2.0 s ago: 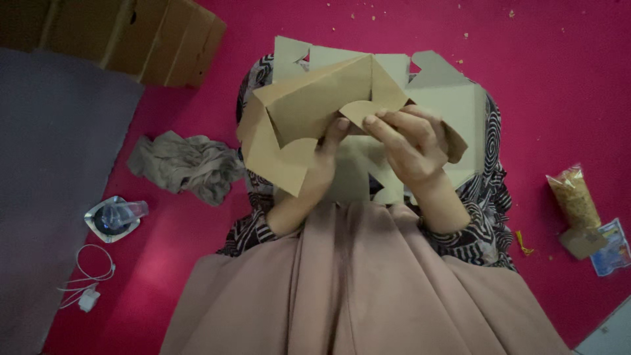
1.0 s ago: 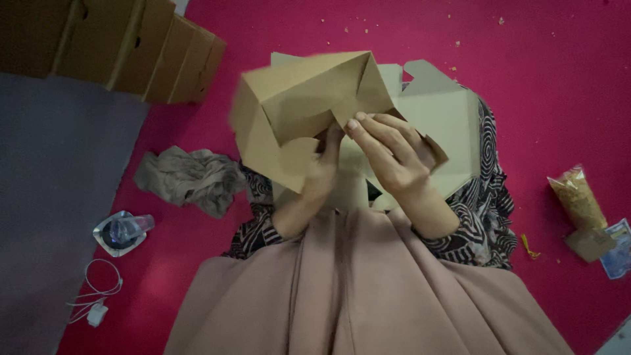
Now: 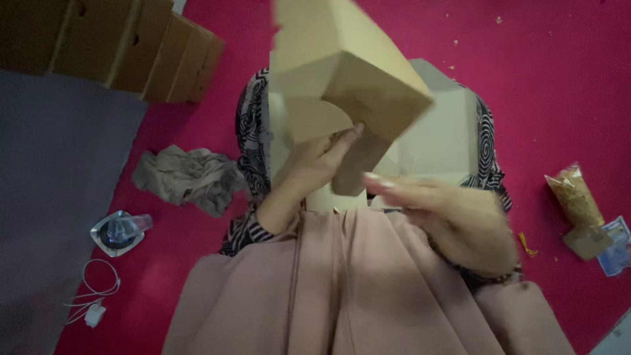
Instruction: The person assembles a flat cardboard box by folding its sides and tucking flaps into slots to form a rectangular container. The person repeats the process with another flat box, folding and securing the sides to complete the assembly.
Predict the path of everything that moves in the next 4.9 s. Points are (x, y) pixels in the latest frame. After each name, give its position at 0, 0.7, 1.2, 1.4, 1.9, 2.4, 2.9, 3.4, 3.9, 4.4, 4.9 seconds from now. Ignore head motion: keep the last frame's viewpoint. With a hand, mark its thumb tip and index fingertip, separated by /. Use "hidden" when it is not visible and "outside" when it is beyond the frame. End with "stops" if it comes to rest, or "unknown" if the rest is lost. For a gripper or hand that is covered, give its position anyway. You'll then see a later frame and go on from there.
brown cardboard box: (340, 84) (363, 140) (346, 112) (352, 111) (349, 115) (351, 112) (355, 115) (357, 99) (323, 107) (342, 96) (373, 68)
left hand: (348, 138)/(351, 136) (343, 135)/(352, 114) (329, 107)/(321, 79) (336, 116)/(335, 102) (326, 123)/(325, 117) (321, 128)/(324, 124) (328, 128)/(331, 110) (270, 155)/(303, 82) (279, 143)/(296, 88) (294, 169)/(292, 119) (326, 136)/(362, 113)
right hand: (404, 203)/(384, 168) (411, 145)/(409, 136) (370, 116)/(373, 108) (370, 117)/(370, 113) (369, 120)/(373, 122) (361, 130)/(366, 125) (365, 124)/(374, 98) (337, 157)/(341, 154) (330, 142)/(334, 132) (411, 82)/(416, 56) (389, 68)/(388, 53)

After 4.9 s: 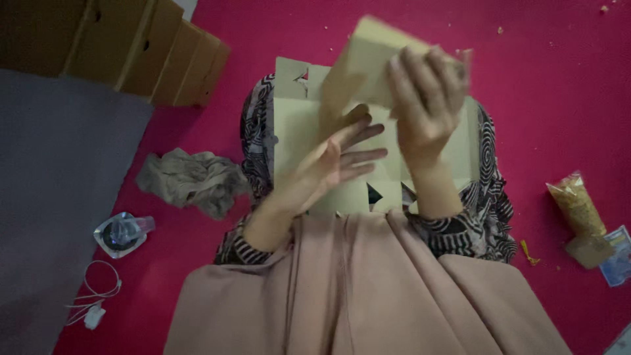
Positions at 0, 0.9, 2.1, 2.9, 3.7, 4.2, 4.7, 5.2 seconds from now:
brown cardboard box: (375, 77) (327, 91) (308, 72) (350, 125) (354, 129) (353, 132) (349, 130) (357, 111)
left hand: (330, 143)/(365, 121) (331, 127)/(339, 121) (349, 139)/(351, 117) (336, 144)/(344, 126) (345, 150)/(351, 131) (341, 149)/(347, 134) (352, 148)/(354, 132) (306, 106)/(300, 77)
right hand: (390, 77)/(390, 63) (363, 150)/(363, 130) (350, 138)/(371, 128) (368, 155)/(369, 105) (376, 130)/(384, 116) (367, 138)/(373, 129) (359, 152)/(358, 141) (364, 130)/(375, 122)

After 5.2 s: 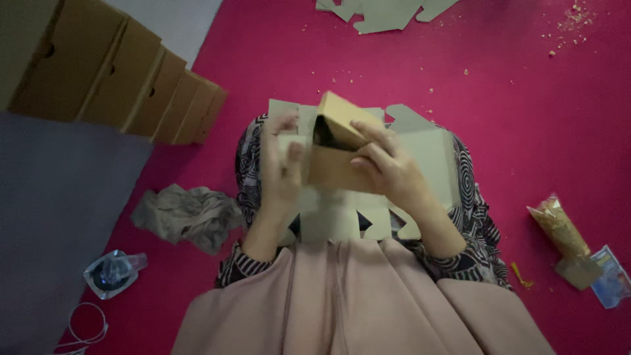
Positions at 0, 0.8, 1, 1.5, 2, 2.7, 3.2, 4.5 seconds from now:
brown cardboard box: (345, 146) (302, 142) (307, 146) (342, 161) (342, 152) (348, 163) (343, 157) (328, 145)
left hand: (300, 142)/(295, 118) (261, 156)/(286, 145) (263, 166)/(287, 154) (287, 171)/(312, 149) (327, 219)/(284, 134) (323, 229)/(290, 143) (331, 223)/(303, 139) (274, 148)/(317, 146)
right hand: (352, 163)/(362, 156) (353, 208)/(370, 173) (370, 189)/(377, 148) (367, 163)/(411, 81) (387, 134)/(373, 112) (403, 130)/(381, 138) (396, 162)/(360, 135) (370, 152)/(375, 135)

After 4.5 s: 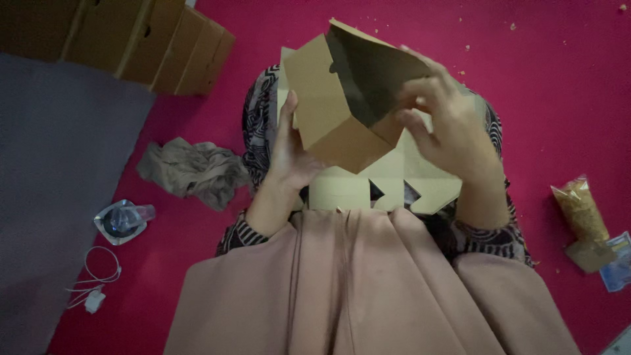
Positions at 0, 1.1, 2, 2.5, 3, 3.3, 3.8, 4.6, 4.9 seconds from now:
brown cardboard box: (350, 99) (358, 102) (344, 98) (333, 91) (356, 108) (349, 111) (354, 113) (317, 93) (317, 92)
left hand: (287, 99)/(335, 100) (294, 100)/(341, 101) (293, 98)/(346, 105) (288, 98)/(336, 90) (319, 109)/(344, 92) (315, 107)/(349, 96) (333, 122)/(332, 85) (280, 109)/(322, 86) (292, 115)/(319, 103)
right hand: (398, 110)/(408, 89) (401, 123)/(410, 113) (362, 136)/(387, 106) (370, 132)/(384, 82) (398, 113)/(417, 18) (372, 108)/(386, 43) (379, 105)/(387, 36) (367, 130)/(369, 59) (378, 108)/(360, 89)

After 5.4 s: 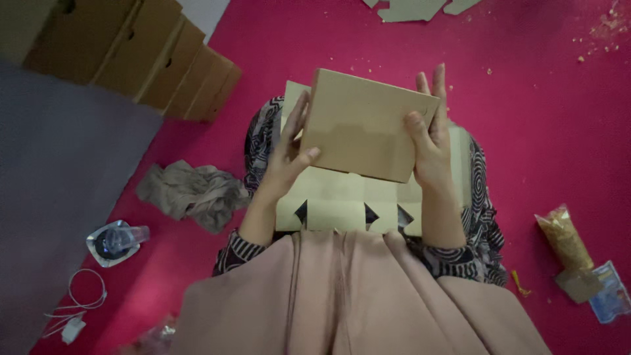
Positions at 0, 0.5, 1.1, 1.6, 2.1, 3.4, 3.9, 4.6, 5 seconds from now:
brown cardboard box: (367, 125) (109, 24) hidden hidden hidden (134, 59) stops
flat die-cut cardboard box blank: (365, 187) (365, 187) (365, 187) (365, 187) (377, 156) (369, 145) (369, 146) (354, 166) (354, 164)
left hand: (321, 151)/(300, 96) (153, 91)/(99, 70) outside (159, 44)/(102, 11) (317, 141)/(303, 110) (263, 127)/(256, 120) (272, 144)/(268, 135) (336, 170)/(335, 163) (334, 158)/(325, 127)
right hand: (414, 112)/(439, 71) (433, 113)/(414, 97) (412, 122)/(393, 113) (412, 123)/(394, 115) (448, 133)/(459, 116) (439, 120)/(469, 91) (361, 119)/(364, 119) (342, 167)/(328, 149) (361, 138)/(359, 117)

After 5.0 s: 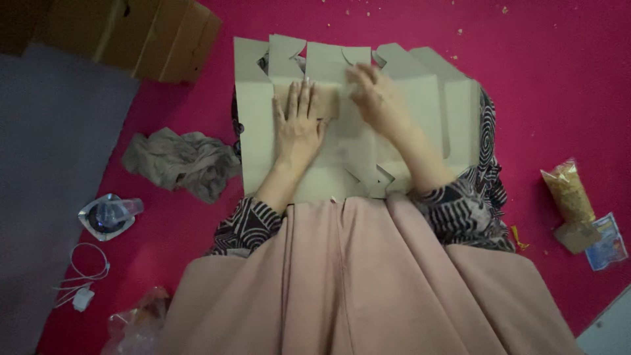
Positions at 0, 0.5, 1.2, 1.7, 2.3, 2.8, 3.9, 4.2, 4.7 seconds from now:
flat die-cut cardboard box blank: (345, 130) (344, 130) (346, 130) (347, 127) (348, 126) (350, 126) (347, 115) (348, 114) (340, 110)
left hand: (325, 121)/(313, 85) (327, 122)/(320, 87) (325, 119)/(321, 80) (265, 68)/(231, 24) (278, 68)/(269, 76) (268, 82)/(259, 70) (248, 73)/(248, 71) (264, 78)/(254, 76) (251, 57)/(249, 59)
right hand: (354, 97)/(350, 72) (354, 79)/(365, 63) (339, 97)/(343, 82) (335, 109)/(324, 75) (327, 113)/(324, 73) (281, 118)/(279, 77) (319, 129)/(321, 86) (315, 134)/(319, 89) (323, 129)/(325, 85)

